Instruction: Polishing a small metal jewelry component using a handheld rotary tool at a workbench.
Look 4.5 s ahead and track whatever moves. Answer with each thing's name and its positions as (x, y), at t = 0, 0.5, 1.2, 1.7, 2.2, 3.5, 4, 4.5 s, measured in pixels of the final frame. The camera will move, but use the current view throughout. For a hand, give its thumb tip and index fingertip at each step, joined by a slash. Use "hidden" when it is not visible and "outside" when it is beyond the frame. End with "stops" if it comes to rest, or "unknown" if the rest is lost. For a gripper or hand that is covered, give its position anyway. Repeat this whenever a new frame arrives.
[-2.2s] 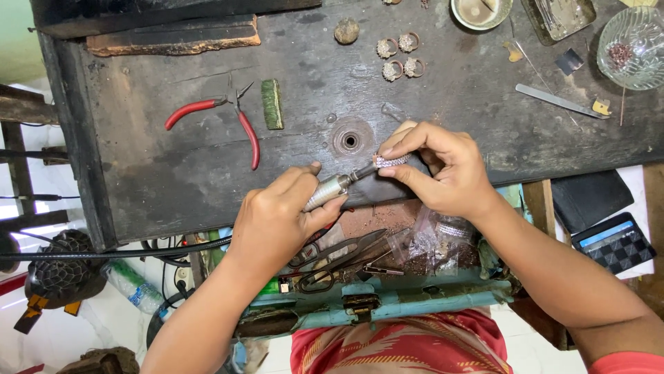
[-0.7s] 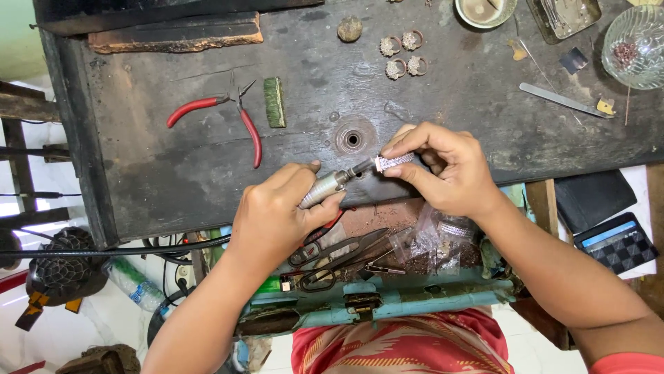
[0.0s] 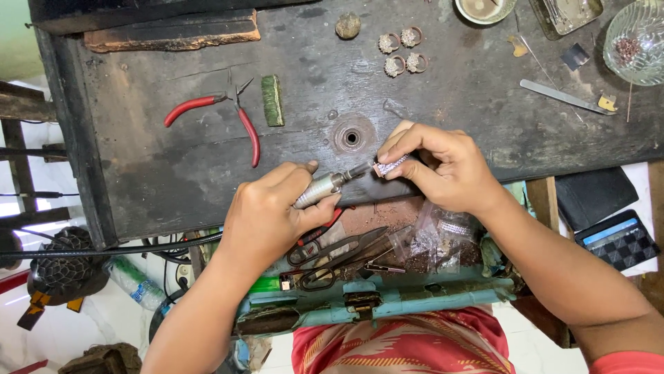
silver rotary tool handpiece: (322, 187) (327, 193) (321, 186) (322, 184) (310, 164) (342, 179) stops
curved studded metal jewelry piece: (390, 165) (389, 167) (388, 169) (387, 169) (412, 149) (352, 205) stops
left hand: (336, 198)/(309, 197) (341, 202)/(312, 199) (338, 194)/(309, 195) (336, 192)/(309, 191) (319, 176)/(308, 164) (345, 215)/(351, 202) stops
right hand: (382, 168)/(386, 164) (383, 170)/(384, 166) (381, 170)/(383, 167) (380, 173)/(384, 168) (398, 164)/(423, 149) unknown

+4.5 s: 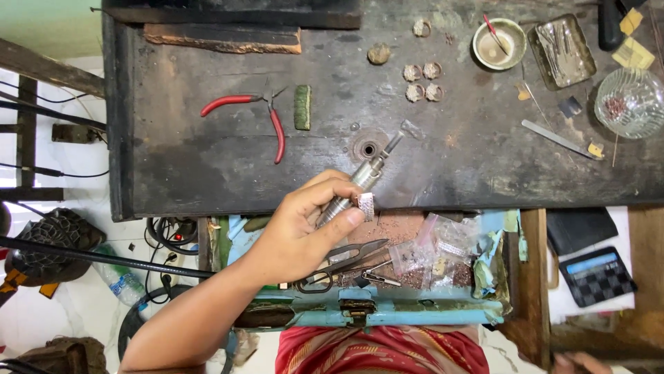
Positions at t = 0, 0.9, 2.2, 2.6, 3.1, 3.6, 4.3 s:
silver rotary tool handpiece: (363, 178) (351, 166) (346, 154) (326, 180) (334, 180) (338, 182) (339, 184)
curved studded metal jewelry piece: (366, 206) (355, 191) (350, 185) (408, 152) (400, 154) stops
left hand: (356, 214)/(363, 205) (349, 198)/(352, 189) (347, 195)/(346, 185) (334, 192)/(321, 156) (343, 193)/(327, 179) (346, 196)/(329, 186) (348, 194)/(330, 187)

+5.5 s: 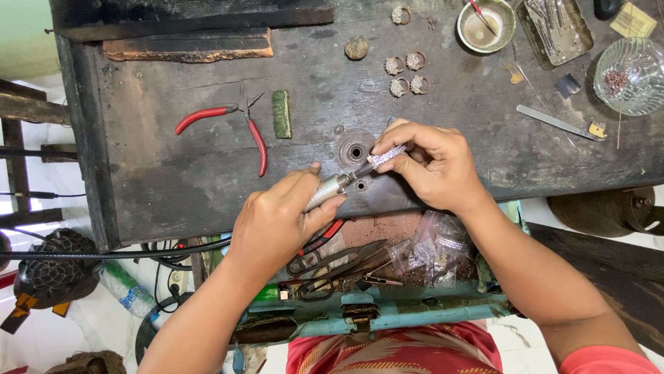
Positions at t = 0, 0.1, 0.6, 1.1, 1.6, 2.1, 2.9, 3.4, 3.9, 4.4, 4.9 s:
silver rotary tool handpiece: (327, 189) (327, 188) (329, 190) (328, 190) (326, 189) (324, 188) (320, 185) (324, 187) (314, 181) stops
left hand: (338, 202)/(319, 196) (338, 200)/(318, 195) (337, 201)/(318, 195) (340, 201)/(319, 195) (338, 200)/(318, 194) (337, 198)/(316, 194) (335, 194)/(314, 187) (337, 198)/(316, 191) (329, 189)/(310, 187) stops
right hand: (372, 159)/(376, 155) (373, 160)/(377, 156) (372, 159)/(375, 156) (373, 159)/(376, 159) (374, 161)/(378, 158) (371, 162)/(375, 159) (377, 164)/(388, 155) (375, 169)/(388, 157) (377, 169)/(395, 158) (381, 165)/(400, 145) (392, 145)/(390, 122)

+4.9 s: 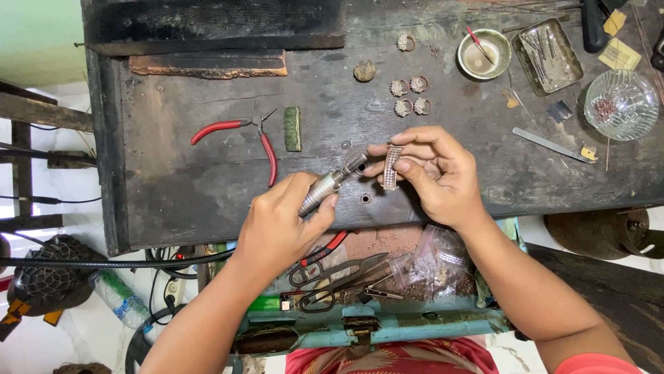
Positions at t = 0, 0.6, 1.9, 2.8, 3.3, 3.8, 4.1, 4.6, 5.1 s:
silver rotary tool handpiece: (322, 189) (331, 193) (333, 204) (331, 204) (329, 199) (332, 201) (331, 199) (333, 204) (327, 198)
curved studded metal jewelry piece: (391, 167) (377, 164) (375, 168) stops
left hand: (333, 200)/(318, 194) (334, 208)/(330, 184) (340, 218)/(328, 199) (341, 217)/(328, 200) (339, 213)/(326, 196) stops
right hand: (397, 159)/(396, 138) (376, 191)/(376, 136) (379, 193)/(376, 146) (378, 195)/(373, 149) stops

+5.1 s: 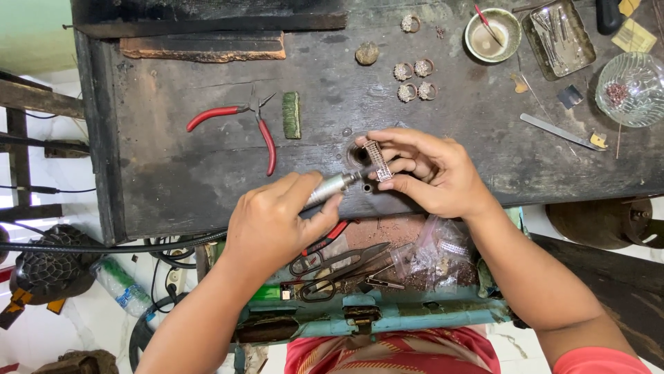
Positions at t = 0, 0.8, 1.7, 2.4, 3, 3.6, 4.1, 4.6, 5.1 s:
left hand: (341, 203)/(324, 187) (342, 203)/(325, 189) (341, 199)/(325, 188) (339, 197)/(321, 184) (335, 191)/(317, 179) (342, 197)/(324, 186) (344, 201)/(325, 190) (338, 194)/(319, 185) (343, 203)/(324, 192)

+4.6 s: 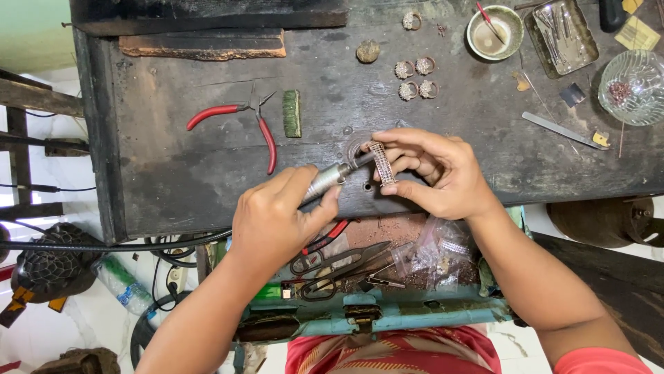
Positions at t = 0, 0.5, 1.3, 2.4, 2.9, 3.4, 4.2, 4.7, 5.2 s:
silver rotary tool handpiece: (326, 180) (333, 194) (308, 163) (330, 187) stops
left hand: (339, 194)/(320, 185) (344, 202)/(325, 192) (316, 174)/(299, 166) (340, 199)/(321, 184) (339, 200)/(322, 186) stops
right hand: (382, 191)/(379, 139) (381, 190)/(379, 137) (391, 162)/(402, 143) (378, 179)/(377, 132) (379, 181)/(375, 134) stops

